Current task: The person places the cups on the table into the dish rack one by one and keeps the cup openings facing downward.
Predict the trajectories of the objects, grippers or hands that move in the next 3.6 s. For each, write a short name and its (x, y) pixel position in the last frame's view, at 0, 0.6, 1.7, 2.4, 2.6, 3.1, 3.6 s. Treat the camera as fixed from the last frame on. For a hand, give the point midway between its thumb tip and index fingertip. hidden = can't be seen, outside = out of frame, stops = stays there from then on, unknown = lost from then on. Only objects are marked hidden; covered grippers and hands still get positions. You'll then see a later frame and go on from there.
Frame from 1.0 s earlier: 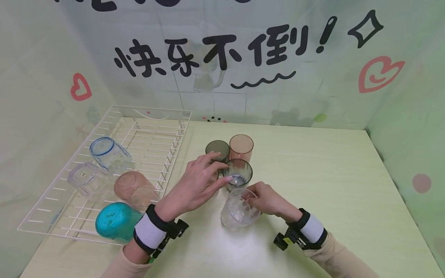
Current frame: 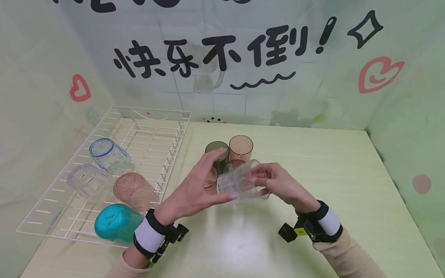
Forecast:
clear faceted cup: (242, 184) (240, 178) (238, 178) (235, 180) (232, 180) (221, 181) (172, 167)
left hand: (227, 171) (238, 180) (240, 180) (237, 180) (234, 179) (221, 182) (179, 166)
right hand: (245, 178) (241, 174) (236, 179) (234, 177) (234, 174) (238, 166) (245, 168)

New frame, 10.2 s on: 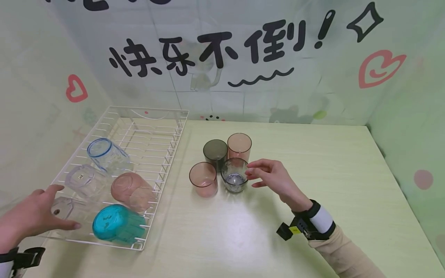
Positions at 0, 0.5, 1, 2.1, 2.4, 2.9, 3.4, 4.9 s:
clear faceted cup: (68, 214) (61, 221) stops
left hand: (73, 205) (74, 191) (99, 168) (182, 139) (203, 140) (221, 147) (225, 158) (223, 162)

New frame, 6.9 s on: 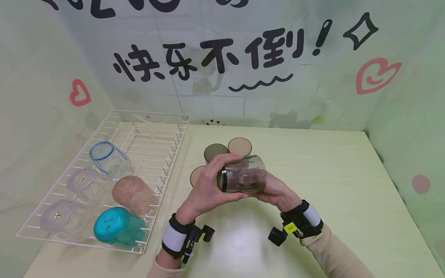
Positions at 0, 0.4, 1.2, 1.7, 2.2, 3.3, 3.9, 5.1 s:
smoky gray faceted glass: (242, 175) (239, 177) (235, 172) (228, 166) (213, 146) (144, 118) (136, 131) (135, 136)
left hand: (239, 176) (238, 177) (233, 173) (225, 167) (209, 148) (145, 118) (136, 134) (130, 137)
right hand: (234, 174) (232, 174) (232, 173) (235, 175) (237, 177) (242, 180) stops

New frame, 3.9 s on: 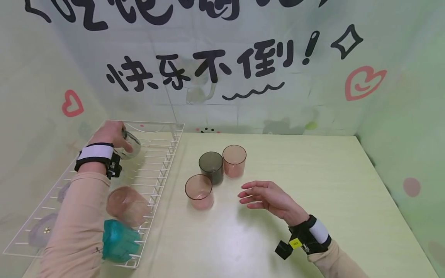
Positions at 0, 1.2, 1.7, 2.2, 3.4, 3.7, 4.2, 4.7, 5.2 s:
smoky gray faceted glass: (129, 144) (128, 149) (129, 147) (117, 146) stops
left hand: (130, 143) (124, 146) (121, 142) (121, 138) (159, 125) (176, 130) (196, 148) (205, 159) (210, 166)
right hand: (240, 188) (239, 190) (240, 191) (239, 190) (237, 186) (239, 181) (250, 163) (245, 148) (237, 145)

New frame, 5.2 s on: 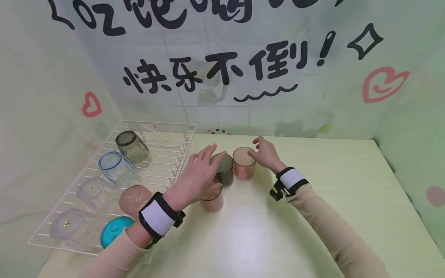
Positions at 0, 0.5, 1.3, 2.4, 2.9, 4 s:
tall pink translucent cup: (244, 163) (243, 162) (246, 164) (254, 163) (247, 161) (236, 170)
left hand: (220, 167) (223, 174) (223, 178) (216, 171) (224, 165) (236, 174)
right hand: (247, 147) (245, 152) (249, 160) (258, 157) (247, 154) (229, 163)

